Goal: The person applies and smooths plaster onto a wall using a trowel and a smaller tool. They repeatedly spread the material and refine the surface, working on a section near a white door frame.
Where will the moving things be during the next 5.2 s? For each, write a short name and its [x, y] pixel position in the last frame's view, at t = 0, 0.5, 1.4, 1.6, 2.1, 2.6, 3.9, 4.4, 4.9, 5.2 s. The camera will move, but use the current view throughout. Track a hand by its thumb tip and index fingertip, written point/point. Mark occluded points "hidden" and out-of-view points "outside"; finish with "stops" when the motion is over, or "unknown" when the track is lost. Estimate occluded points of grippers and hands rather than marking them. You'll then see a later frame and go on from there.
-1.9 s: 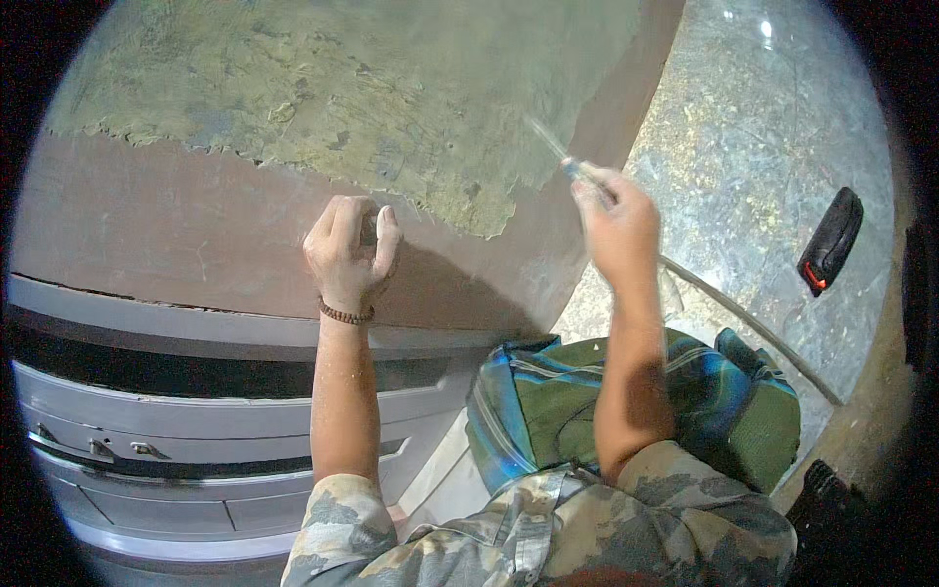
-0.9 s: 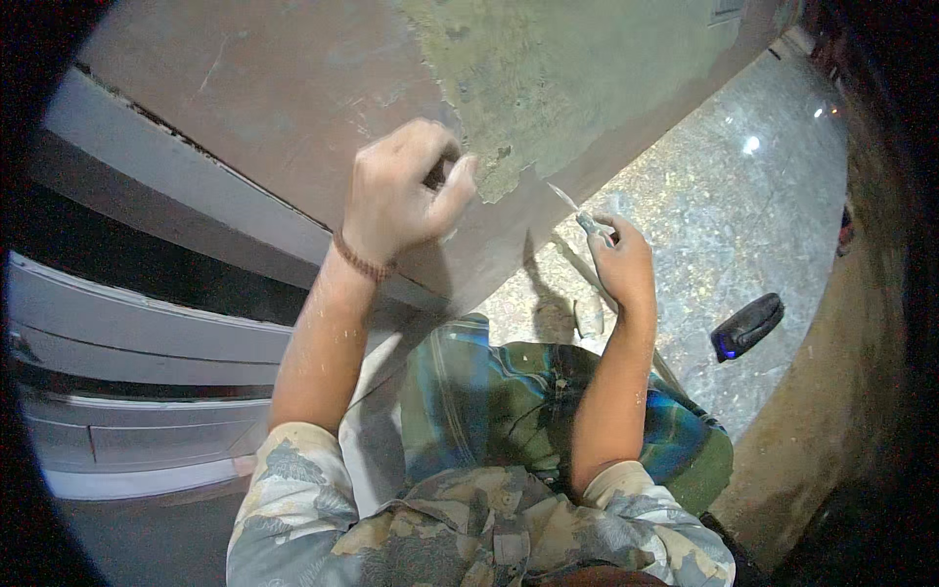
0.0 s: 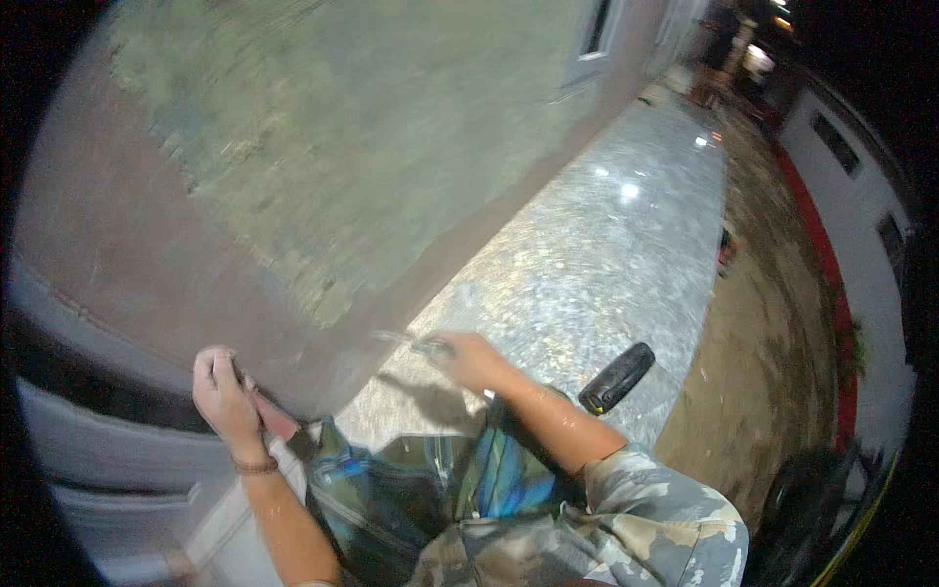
metal putty knife with dark handle: [421, 345] [399, 268] [383, 279] [378, 303] [360, 312] [369, 310] [369, 333] [375, 319] [379, 302] [365, 316]
rolled reddish sandpaper: [268, 411] [273, 391] [280, 401] [286, 400] [283, 407] [284, 399] [290, 393] [292, 396] [291, 397] [266, 420]
left hand: [217, 347]/[229, 354] [215, 323]/[248, 346] [227, 323]/[252, 344] [228, 325]/[244, 327] [227, 319]/[259, 352] [230, 316]/[259, 347] [230, 323]/[235, 312] [240, 320]/[251, 316] [251, 339]/[238, 305] [212, 331]/[252, 363]
right hand: [435, 349]/[430, 332] [414, 274]/[405, 261] [390, 278]/[395, 273] [385, 293]/[384, 286] [375, 313]/[369, 305] [378, 312]/[375, 301] [380, 330]/[379, 325] [388, 322]/[381, 313] [389, 322]/[383, 313] [390, 325]/[389, 323]

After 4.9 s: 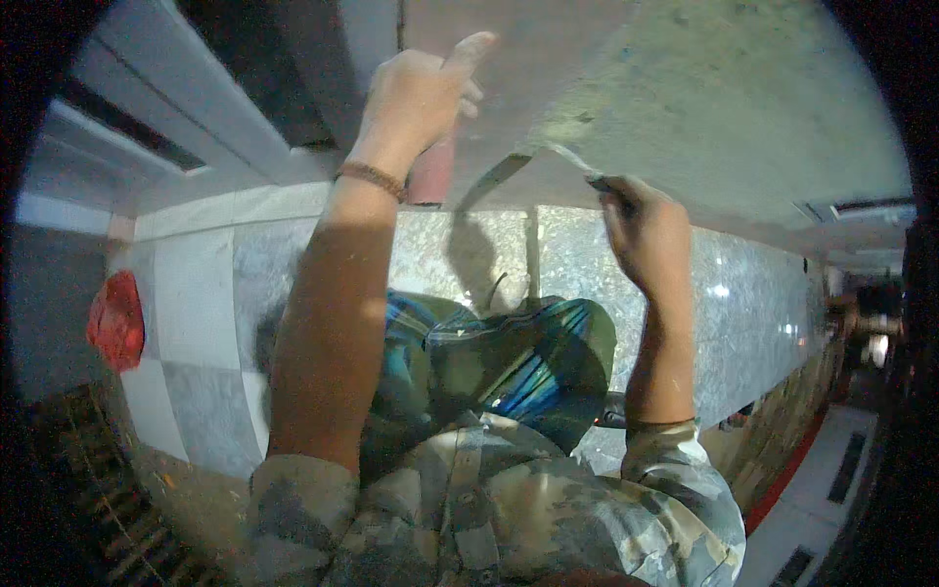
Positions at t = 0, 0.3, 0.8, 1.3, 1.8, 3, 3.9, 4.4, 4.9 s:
metal putty knife with dark handle: [594, 178] [574, 174] [567, 171] [534, 193] [529, 198] [552, 188] [547, 179] [567, 181] [557, 176]
rolled reddish sandpaper: [433, 166] [399, 163] [424, 158] [435, 159] [436, 164] [435, 163] [431, 159] [439, 165] [438, 169]
left hand: [459, 82]/[476, 45] [450, 35]/[434, 101] [466, 65]/[467, 60] [494, 45]/[467, 99] [490, 53]/[468, 83] [497, 44]/[472, 98] [502, 50]/[471, 101] [498, 49]/[470, 103] [503, 58]/[472, 103]
right hand: [588, 200]/[584, 187] [587, 204]/[582, 200] [579, 188]/[577, 177] [541, 203]/[545, 198] [540, 209]/[543, 208] [561, 193]/[562, 188] [557, 185]/[565, 186] stops

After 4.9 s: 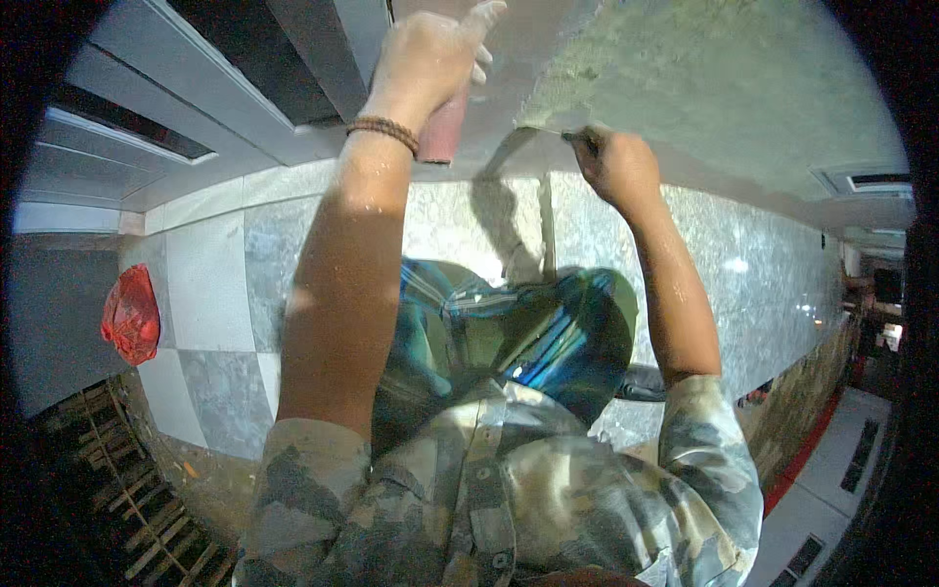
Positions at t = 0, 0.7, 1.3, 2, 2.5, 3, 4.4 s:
metal putty knife with dark handle: [569, 135] [571, 137] [561, 155] [591, 138] [605, 124] [610, 138] [631, 139]
right hand: [577, 142]/[583, 144] [581, 153]/[582, 144] [580, 172]/[579, 162] [609, 150]/[605, 138] [622, 133]/[616, 127] [631, 146]/[628, 136] [654, 163]/[656, 160]

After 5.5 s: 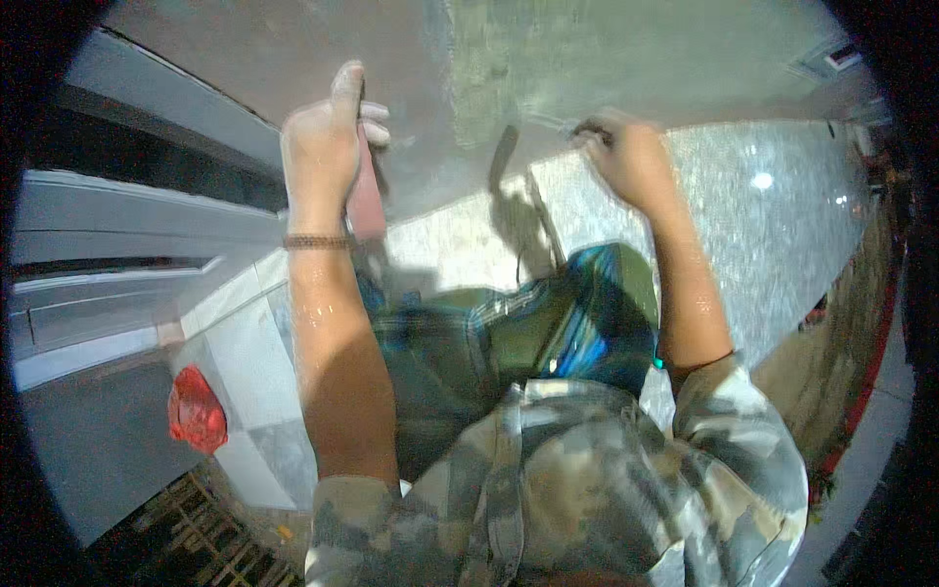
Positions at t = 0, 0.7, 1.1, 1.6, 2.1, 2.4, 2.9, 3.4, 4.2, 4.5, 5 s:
metal putty knife with dark handle: [574, 129] [584, 130] [611, 113] [538, 140] [583, 124] [593, 123] [578, 118] [518, 161] [520, 227] [522, 234] [508, 229]
rolled reddish sandpaper: [365, 191] [362, 188] [362, 188] [360, 187] [364, 191] [364, 191] [367, 190] [365, 190] [347, 193] stops
left hand: [360, 66]/[378, 119] [356, 66]/[374, 121] [350, 69]/[373, 123] [353, 68]/[374, 120] [362, 70]/[375, 117] [356, 66]/[377, 117] [359, 67]/[376, 118] [357, 62]/[376, 115] [333, 81]/[353, 131] stops
right hand: [582, 136]/[583, 130] [602, 137]/[605, 129] [612, 119]/[614, 108] [561, 141]/[562, 131] [582, 131]/[586, 122] [606, 135]/[606, 123] [587, 135]/[588, 125] [536, 165]/[541, 158] [525, 235]/[532, 230] [529, 247]/[533, 237] [516, 245]/[523, 232]

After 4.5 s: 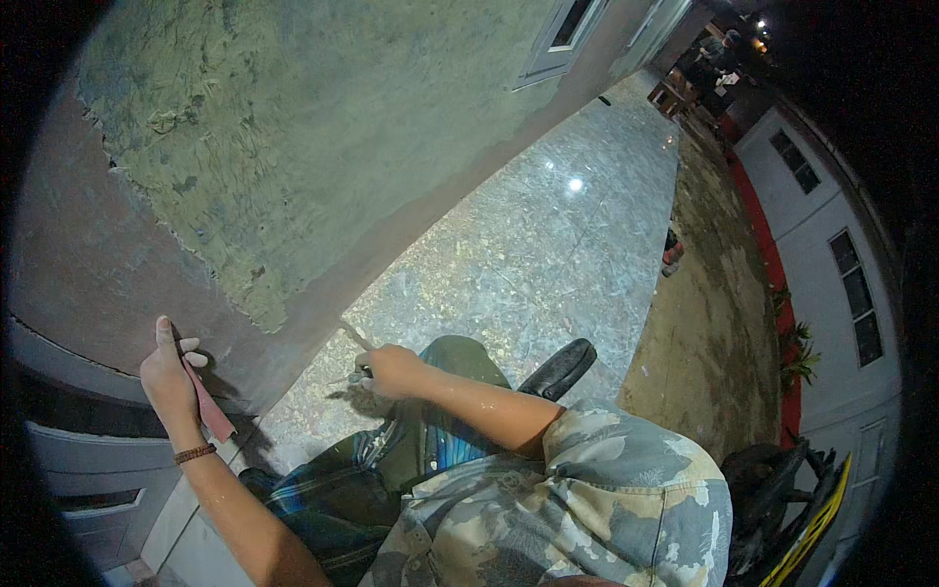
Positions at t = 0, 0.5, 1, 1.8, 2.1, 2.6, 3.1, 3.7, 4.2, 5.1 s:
metal putty knife with dark handle: [359, 376] [343, 378] [358, 408] [315, 298] [307, 310] [302, 303] [311, 330] [314, 302] [307, 310] [317, 330]
rolled reddish sandpaper: [208, 404] [212, 403] [214, 401] [235, 389] [236, 388] [237, 386] [238, 381] [238, 387] stops
left hand: [161, 314]/[192, 349] [163, 312]/[194, 345] [170, 311]/[191, 333] [173, 292]/[204, 338] stops
right hand: [369, 383]/[370, 373] [355, 388]/[357, 375] [361, 412]/[357, 398] [325, 295]/[318, 287] [317, 311]/[312, 302] [312, 307]/[310, 298] [318, 321]/[315, 311] [319, 314]/[310, 304] [328, 309]/[315, 301] [329, 321]/[322, 315]

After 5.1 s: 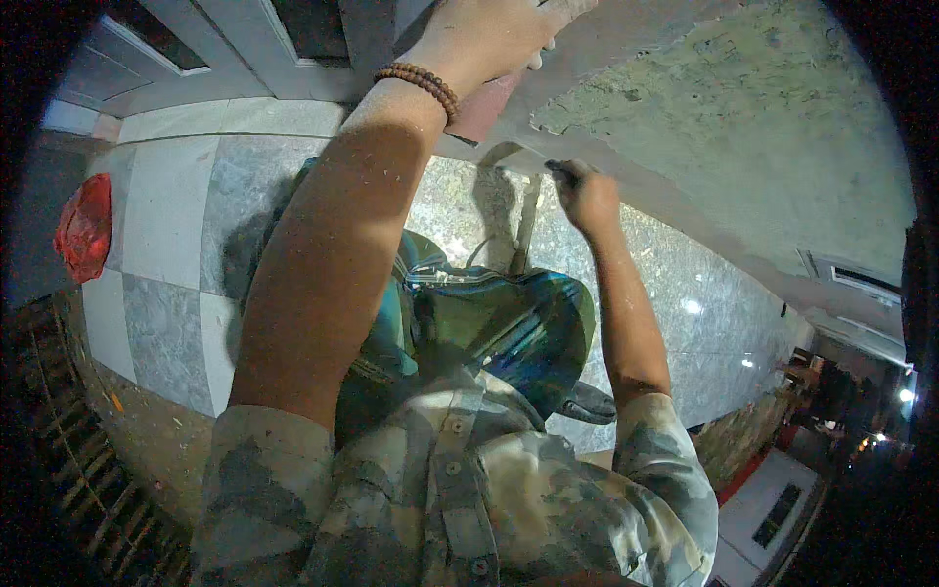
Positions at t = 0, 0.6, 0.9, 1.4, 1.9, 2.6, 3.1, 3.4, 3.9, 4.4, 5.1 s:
metal putty knife with dark handle: [553, 166] [588, 176] [552, 170] [577, 165] [588, 170] [577, 170] [538, 178] [548, 165] [557, 144] [558, 153] [546, 208]
left hand: outside/[531, 44] outside/[534, 45] outside/[533, 42] [592, 1]/[535, 47] [593, 1]/[535, 47] [586, 2]/[529, 45] outside/[534, 44] outside/[529, 37] [595, 1]/[533, 48] outside/[536, 42] [578, 20]/[540, 44]
right hand: [573, 177]/[571, 165] [607, 194]/[610, 185] [568, 184]/[566, 173] [593, 181]/[597, 178] [589, 179]/[592, 171] [589, 180]/[591, 172] [545, 192]/[549, 183] [556, 177]/[557, 165] [565, 163]/[559, 155] [572, 162]/[571, 156] [549, 223]/[557, 218]

